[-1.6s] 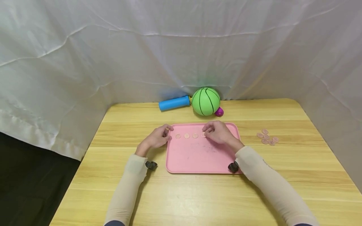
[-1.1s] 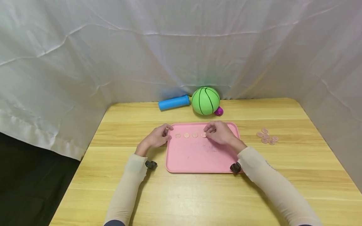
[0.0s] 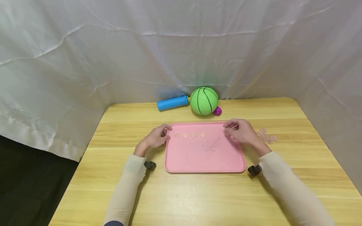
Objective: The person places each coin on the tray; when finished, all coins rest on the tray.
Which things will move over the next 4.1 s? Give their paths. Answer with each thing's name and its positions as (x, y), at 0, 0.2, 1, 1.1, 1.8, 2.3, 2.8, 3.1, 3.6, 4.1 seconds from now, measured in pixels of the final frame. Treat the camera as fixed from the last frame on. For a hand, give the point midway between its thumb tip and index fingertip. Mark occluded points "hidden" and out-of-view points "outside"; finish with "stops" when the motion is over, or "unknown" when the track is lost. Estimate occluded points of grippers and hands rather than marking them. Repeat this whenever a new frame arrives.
small pale pink coin: (274, 137) (274, 137) (274, 137) (274, 137) (274, 137) (274, 137) (274, 138) (274, 137) (269, 136) (252, 134)
right hand: (225, 129) (232, 128) (257, 125) (260, 125) (273, 136) (273, 136) (272, 135) (272, 135) (268, 133) (251, 132)

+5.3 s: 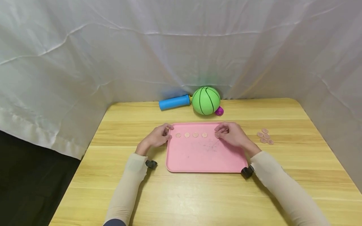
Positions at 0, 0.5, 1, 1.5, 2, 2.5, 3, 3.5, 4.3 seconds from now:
right hand: (216, 133) (214, 132) (215, 131) (226, 127) (241, 125) (260, 121) (266, 125) (265, 128) (259, 125)

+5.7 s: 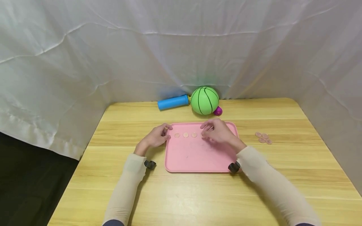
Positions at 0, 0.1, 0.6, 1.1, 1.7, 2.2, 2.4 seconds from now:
small pale pink coin: (204, 134) (200, 135) (182, 140) (177, 142) stops
right hand: (203, 132) (199, 133) (181, 137) (176, 139) (183, 132) (202, 126) (211, 124)

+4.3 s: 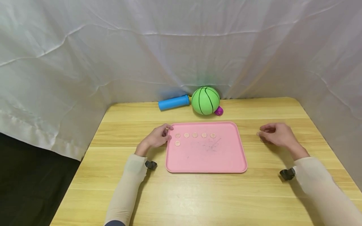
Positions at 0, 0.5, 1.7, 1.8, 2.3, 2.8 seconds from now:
small pale pink coin: (259, 134) (259, 134) (250, 131) (248, 131) (233, 132) (215, 134)
right hand: (260, 130) (260, 132) (250, 128) (248, 128) (233, 130) (216, 131)

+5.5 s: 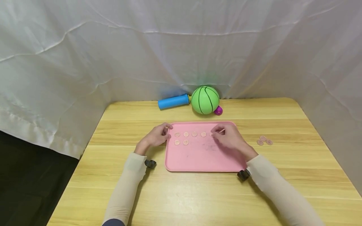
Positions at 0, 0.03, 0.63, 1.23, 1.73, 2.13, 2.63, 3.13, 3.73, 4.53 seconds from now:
small pale pink coin: (263, 139) (263, 139) (263, 139) (263, 139) (263, 139) (263, 139) (262, 138) (252, 133) (226, 131) (202, 139)
right hand: (214, 133) (215, 133) (238, 132) (260, 130) (264, 135) (261, 136) (260, 136) (252, 131) (225, 129) (201, 138)

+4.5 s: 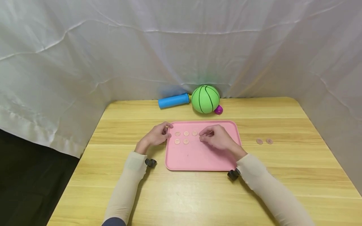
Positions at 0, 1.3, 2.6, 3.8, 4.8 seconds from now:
small pale pink coin: (202, 138) (195, 141) stops
right hand: (201, 137) (195, 137) (228, 128) (265, 136) (268, 139)

